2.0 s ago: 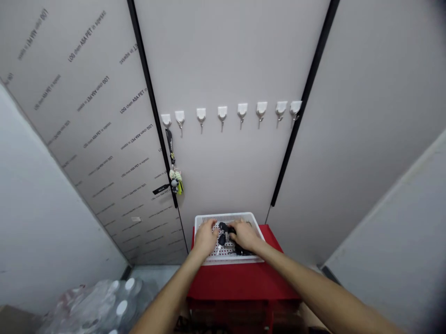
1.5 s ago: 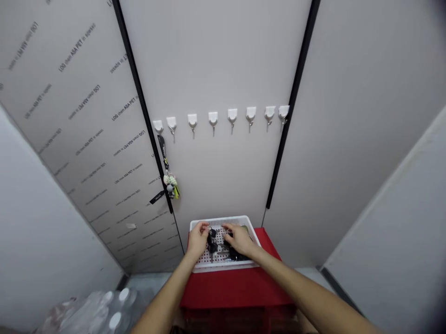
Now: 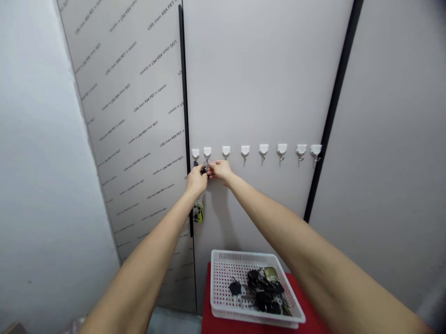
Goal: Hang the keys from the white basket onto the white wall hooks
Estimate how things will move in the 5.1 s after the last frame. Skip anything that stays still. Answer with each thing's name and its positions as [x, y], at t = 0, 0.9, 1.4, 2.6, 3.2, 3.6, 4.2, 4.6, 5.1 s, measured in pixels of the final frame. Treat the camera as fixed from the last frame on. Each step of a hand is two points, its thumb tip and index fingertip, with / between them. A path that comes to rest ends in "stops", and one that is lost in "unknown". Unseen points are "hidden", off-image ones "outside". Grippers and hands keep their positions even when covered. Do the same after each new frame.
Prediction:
small set of black-headed keys: [236, 289] [248, 286] [237, 289] [231, 226] [225, 166] stops
bunch of round black-headed keys: hidden hidden hidden hidden hidden hidden [245, 277] [246, 276] [245, 267]
left hand: [205, 174]/[206, 165] [242, 289]/[245, 280] [234, 274]/[234, 267] [234, 229]/[236, 226] [226, 174]/[228, 173] [235, 239]/[236, 232] [241, 284]/[245, 272] [244, 275]/[248, 278] [247, 258]/[248, 258]
right hand: [208, 164]/[209, 165] [263, 287]/[257, 276] [249, 286]/[242, 281] [235, 222]/[236, 227] [227, 159]/[226, 164] [240, 205]/[237, 208] [253, 280]/[248, 269] [250, 279]/[244, 272] [250, 259]/[248, 265]

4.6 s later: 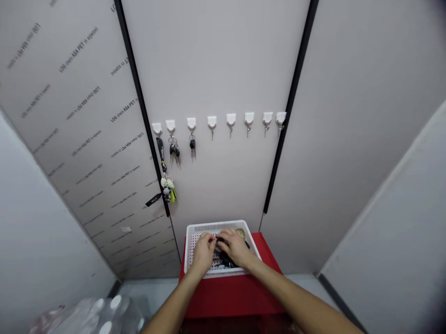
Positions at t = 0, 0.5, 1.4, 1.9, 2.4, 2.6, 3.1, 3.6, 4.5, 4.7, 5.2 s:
bunch of round black-headed keys: [218, 241] [216, 234] [209, 140] [212, 148] stops
bunch of chunky black-headed keys: hidden hidden hidden hidden [226, 254] [224, 250] [213, 239] [221, 236] [231, 139] [230, 145] [230, 145]
left hand: [214, 241]/[217, 243] [215, 227]/[217, 227] unknown
right hand: [219, 244]/[215, 238] [218, 227]/[216, 233] [214, 132]/[213, 135] [227, 214]/[223, 210] [233, 255]/[229, 250] [235, 248]/[229, 243] [221, 244]/[214, 238] [227, 231]/[228, 235] [233, 130]/[232, 131] [240, 143]/[237, 139] [220, 259]/[219, 254]

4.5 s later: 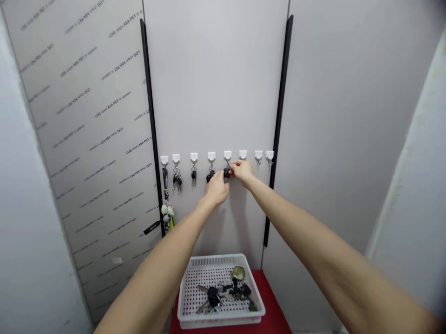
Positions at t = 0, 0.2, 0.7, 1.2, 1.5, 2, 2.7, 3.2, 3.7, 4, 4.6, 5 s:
black keys with silver clip: [212, 298] [212, 298] [213, 294] [217, 286] [212, 271] [211, 266] [228, 252] [246, 185] [242, 185] stops
bunch of black and silver keys: hidden hidden hidden hidden hidden hidden [229, 291] [229, 291] [229, 291] [229, 291] [228, 284] [224, 278]
left hand: [228, 185]/[226, 172] [222, 205]/[222, 192] [207, 301]/[211, 289] [205, 283]/[207, 280] [212, 282]/[205, 264] [203, 264]/[206, 259] [227, 238]/[227, 231] [242, 197]/[243, 190] [229, 222]/[231, 214] [220, 280]/[221, 268] [223, 286]/[224, 287] [222, 277]/[221, 278]
right hand: [230, 165]/[229, 166] [236, 177]/[233, 173] [217, 302]/[215, 295] [223, 280]/[223, 286] [217, 265]/[219, 271] [221, 265]/[221, 269] [227, 240]/[224, 246] [246, 167]/[242, 174] [247, 177]/[243, 179] [235, 262]/[228, 256] [237, 283]/[229, 277] [225, 286]/[222, 281]

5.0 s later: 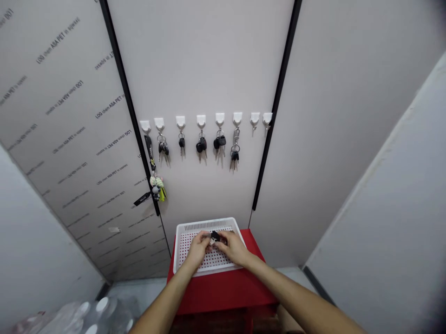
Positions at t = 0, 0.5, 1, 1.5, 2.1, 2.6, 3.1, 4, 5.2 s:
bunch of black and silver keys: [215, 238] [214, 239] [230, 222] [256, 141] stops
key bunch with brass fob: [234, 243] [234, 243] [234, 243] [234, 243] [234, 243] [231, 244] [231, 246] [226, 248] [219, 240]
left hand: [213, 237]/[212, 237] [213, 235]/[212, 239] [226, 217]/[223, 211] [261, 154]/[258, 138] [242, 193]/[243, 179] [224, 252]/[227, 244] [224, 254]/[227, 243] [220, 253]/[225, 241] [218, 232]/[219, 236]
right hand: [216, 244]/[213, 239] [217, 241]/[213, 236] [229, 215]/[231, 218] [258, 132]/[256, 134] [265, 142]/[261, 136] [238, 246]/[233, 246] [234, 237]/[230, 241] [229, 252]/[228, 253] [225, 228]/[222, 231]

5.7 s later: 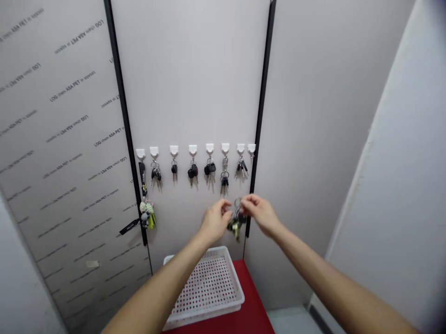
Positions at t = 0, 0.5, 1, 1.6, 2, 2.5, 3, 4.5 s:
bunch of chunky black-headed keys: [210, 170] [210, 170] [210, 170] [210, 170] [210, 170] [210, 170] [210, 170] [214, 148]
black keys with silver clip: [224, 178] [224, 178] [224, 178] [224, 178] [224, 178] [224, 178] [224, 178] [214, 174]
bunch of black and silver keys: [241, 168] [241, 168] [241, 168] [241, 168] [241, 168] [241, 168] [241, 168] [229, 164]
key bunch with brass fob: [236, 220] [254, 170] [252, 175] [252, 175] [252, 175] [251, 172] [255, 162] [239, 181]
left hand: [230, 214]/[232, 209] [245, 199]/[245, 187] [202, 222]/[199, 213] [206, 191]/[183, 161] [203, 211]/[192, 187] [211, 272]/[211, 253] [222, 188]/[214, 185] [221, 153]/[222, 159]
right hand: [240, 203]/[241, 205] [256, 158]/[257, 159] unknown

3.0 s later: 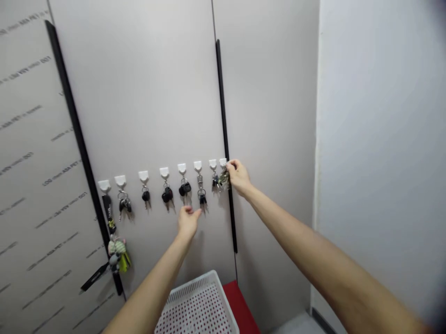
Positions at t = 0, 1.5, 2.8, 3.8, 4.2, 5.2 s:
bunch of chunky black-headed keys: [185, 190] [185, 170] [191, 173] [188, 252] outside hidden
black keys with silver clip: [202, 196] [190, 195] hidden hidden hidden hidden
bunch of black and silver keys: [215, 182] [202, 183] hidden hidden hidden hidden
key bunch with brass fob: [225, 179] [212, 201] [200, 321] stops
left hand: [199, 209]/[191, 207] [192, 174]/[193, 180] [175, 167]/[172, 176] [176, 244]/[170, 264] [149, 222]/[144, 219] [157, 297]/[161, 286]
right hand: [229, 165]/[227, 168] [211, 182]/[216, 189] [192, 163]/[190, 164] [184, 241]/[179, 237] [175, 241]/[175, 237] [165, 220]/[164, 217]

